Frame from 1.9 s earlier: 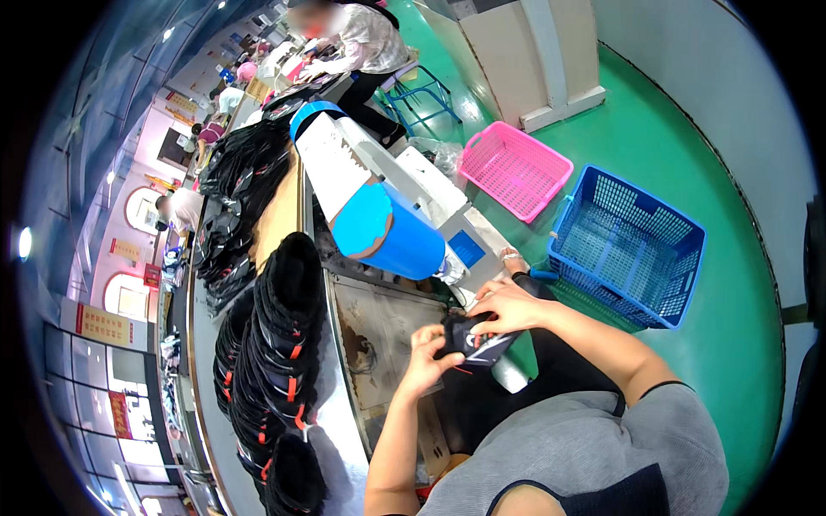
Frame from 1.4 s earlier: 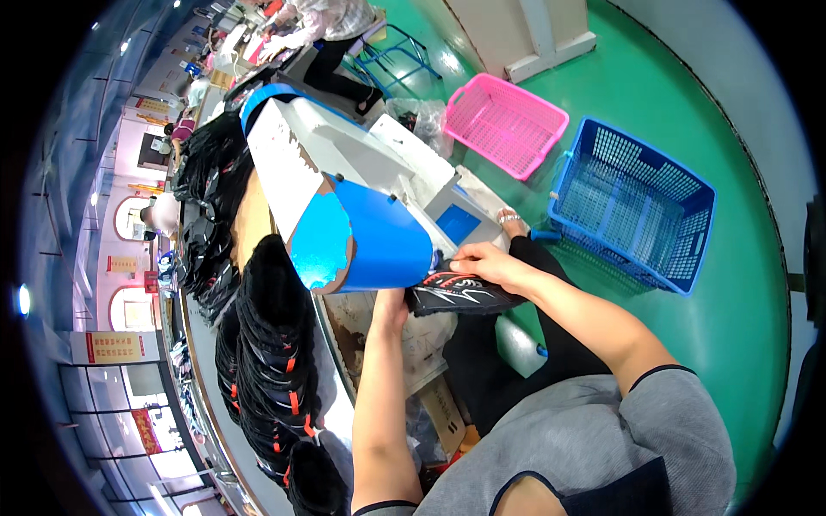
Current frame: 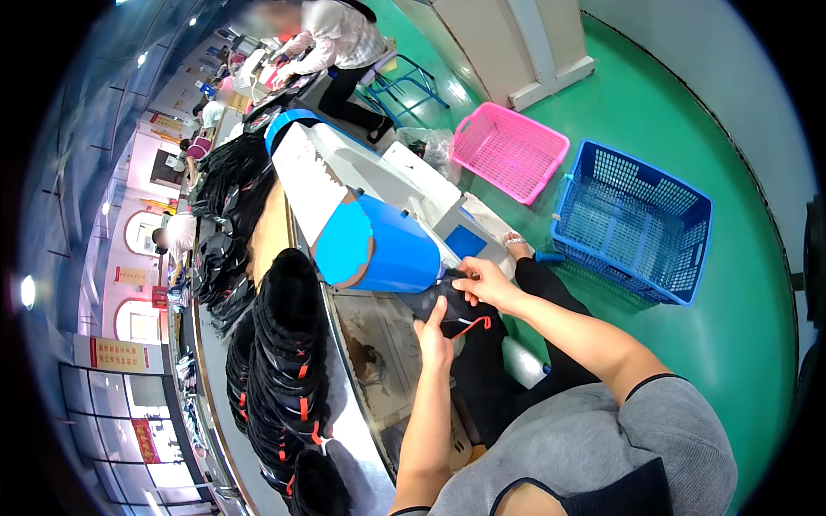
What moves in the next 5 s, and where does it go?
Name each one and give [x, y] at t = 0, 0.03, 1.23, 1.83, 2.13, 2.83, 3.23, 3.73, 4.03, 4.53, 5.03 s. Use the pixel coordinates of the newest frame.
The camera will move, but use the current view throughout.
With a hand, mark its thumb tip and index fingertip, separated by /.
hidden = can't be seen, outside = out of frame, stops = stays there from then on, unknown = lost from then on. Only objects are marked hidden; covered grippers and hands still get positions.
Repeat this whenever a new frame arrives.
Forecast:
black shoe upper with red trim: [445, 307] [445, 308] [318, 491] stops
black shoe upper with red trim: [289, 299] [289, 299] [289, 299] [287, 296] [316, 290] [417, 351] [496, 328] [488, 303] [488, 302] [507, 308] [491, 343]
left hand: [438, 300]/[430, 299] [438, 297]/[430, 298] [340, 505]/[331, 500] [291, 304]/[256, 301] [282, 306]/[283, 299] [412, 344]/[415, 329] [430, 320]/[464, 305] [446, 294]/[446, 281] [448, 300]/[448, 285] [477, 373]/[462, 356] [469, 361]/[460, 349]
right hand: [452, 285]/[457, 280] [452, 283]/[457, 278] [428, 382]/[424, 382] [458, 353]/[455, 353] [477, 335]/[472, 336] [425, 332]/[407, 304] [473, 290]/[478, 296] [461, 257]/[466, 264] [459, 257]/[468, 264] [531, 262]/[517, 269] [479, 323]/[470, 314]

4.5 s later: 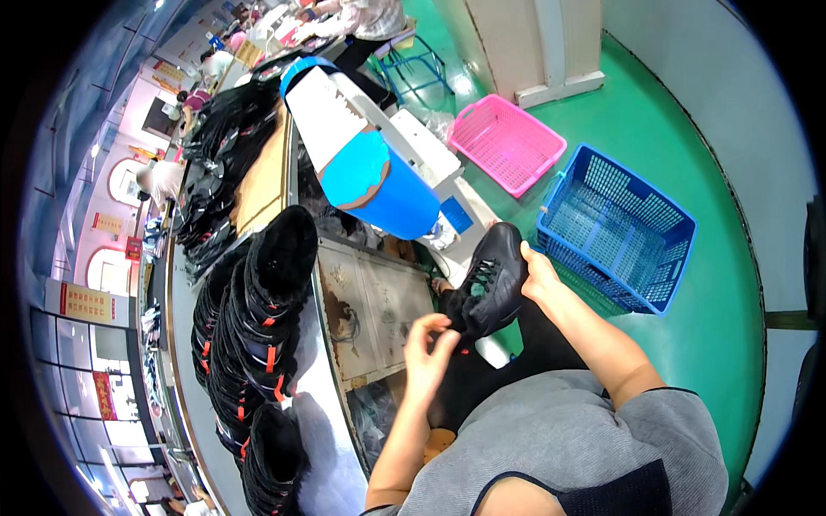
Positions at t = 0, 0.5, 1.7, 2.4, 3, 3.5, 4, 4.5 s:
black shoe upper with red trim: [490, 281] [474, 310] [448, 296] [428, 269] [433, 264] [312, 394] [277, 439] [277, 439]
black shoe upper with red trim: [280, 262] [280, 262] [280, 262] [280, 262] [280, 262] [280, 262] [280, 262] [297, 248]
left hand: [457, 337]/[443, 318] [449, 326]/[440, 314] [392, 298]/[424, 297] [418, 261]/[413, 255] [412, 248]/[412, 242] [339, 417]/[330, 399] [322, 365]/[311, 345] [275, 243]/[275, 240]
right hand: [520, 241]/[506, 245] [466, 286]/[457, 276] [468, 288]/[466, 287] [434, 252]/[441, 248] [445, 235]/[445, 231] [400, 329]/[397, 331] [444, 318]/[442, 320] [473, 302]/[471, 305]

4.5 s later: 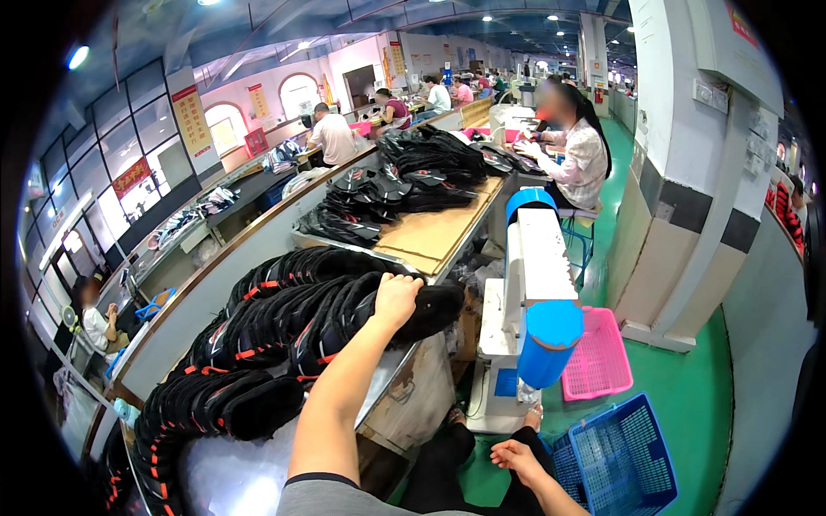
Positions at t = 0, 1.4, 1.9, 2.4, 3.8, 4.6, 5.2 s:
black shoe upper with red trim: [426, 310] [497, 455] [518, 433] [536, 424] [533, 456] [567, 409] [514, 445]
left hand: [417, 292]/[418, 290] [510, 428]/[520, 433] [498, 401]/[502, 398] [512, 399]/[514, 392] [476, 456]/[480, 443] [522, 379]/[518, 372] [446, 405]/[464, 414]
right hand: [499, 449]/[494, 450] [526, 418]/[520, 425] [528, 392]/[527, 395] [538, 387]/[534, 393] [513, 448]/[512, 432] [533, 400]/[529, 410] [489, 455]/[487, 443]

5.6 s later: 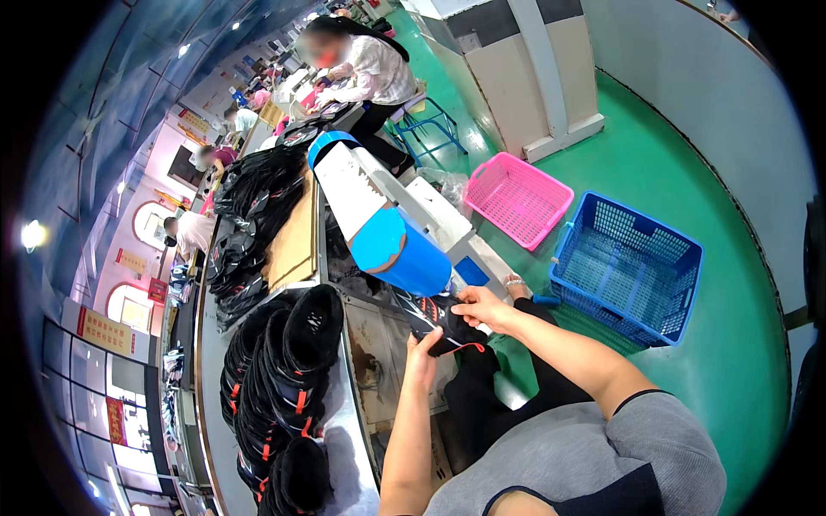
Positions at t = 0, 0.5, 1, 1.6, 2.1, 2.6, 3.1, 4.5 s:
black shoe upper with red trim: [441, 322] [440, 302] [388, 351] outside outside stops
black shoe upper with red trim: [314, 330] [314, 330] [314, 330] [314, 330] [316, 325] [430, 358] [498, 341] [524, 307]
left hand: [436, 327]/[434, 315] [419, 303]/[421, 296] [480, 361]/[454, 338] outside [319, 357]/[288, 344] [421, 348]/[423, 336] [437, 338]/[459, 334] [515, 363]/[482, 340]
right hand: [452, 308]/[456, 304] [452, 292]/[454, 291] [470, 324]/[471, 326] [441, 397]/[439, 400] [468, 376]/[465, 379] [462, 324]/[447, 315] [477, 314]/[478, 316] [547, 271]/[528, 281]

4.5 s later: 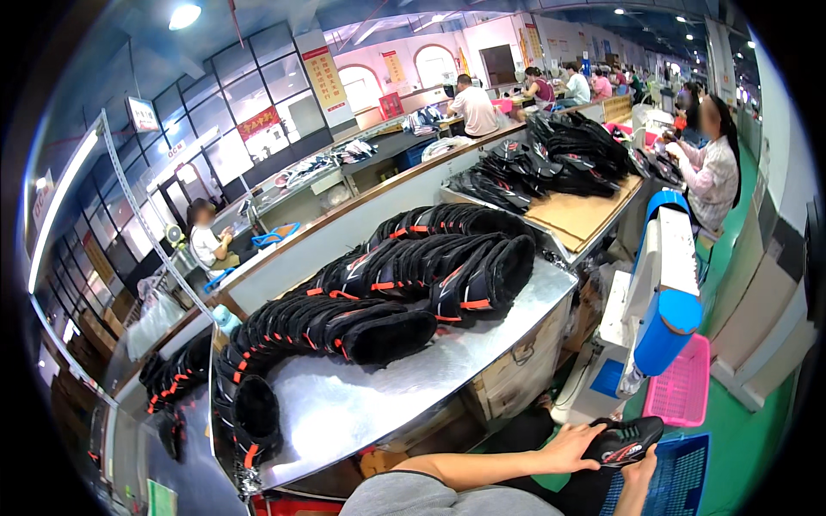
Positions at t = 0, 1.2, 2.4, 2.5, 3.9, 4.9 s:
black shoe upper with red trim: [622, 441] [629, 406] [633, 384] [633, 384] [641, 383] [277, 399]
left hand: [596, 463]/[604, 427] [617, 364]/[614, 361] [592, 395]/[599, 385] [593, 395]/[600, 386] [599, 400]/[602, 387] [467, 336]/[461, 314]
right hand: [655, 442]/[641, 431] [628, 398]/[622, 400] [619, 386]/[615, 384] [618, 386]/[616, 385] [611, 393]/[611, 393] [542, 432]/[536, 431]

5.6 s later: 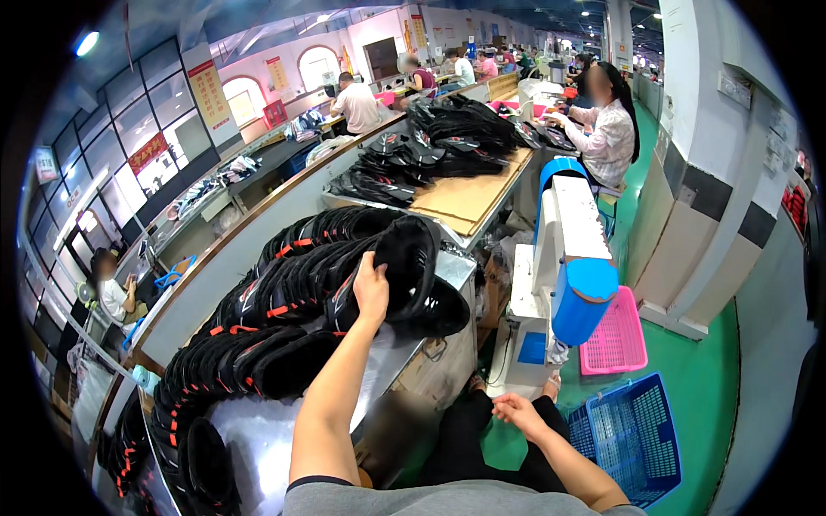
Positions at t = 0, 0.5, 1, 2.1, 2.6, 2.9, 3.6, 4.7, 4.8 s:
black shoe upper with red trim: [398, 264] [469, 387] [545, 397] [526, 413] [537, 416] [535, 385] [538, 384] [529, 367] [531, 364]
left hand: [383, 264]/[379, 255] [474, 375]/[484, 360] [525, 366]/[531, 367] [508, 389]/[506, 381] [505, 434]/[498, 418] [514, 367]/[513, 361] [487, 358]/[498, 370] [536, 331]/[537, 333] [539, 330]/[540, 332]
right hand: [499, 405]/[495, 401] [510, 348]/[496, 333] [556, 362]/[553, 363] [546, 376]/[542, 382] [585, 388]/[588, 382] [541, 375]/[543, 370] [549, 380]/[546, 381] [559, 350]/[561, 349] [562, 348]/[563, 346]

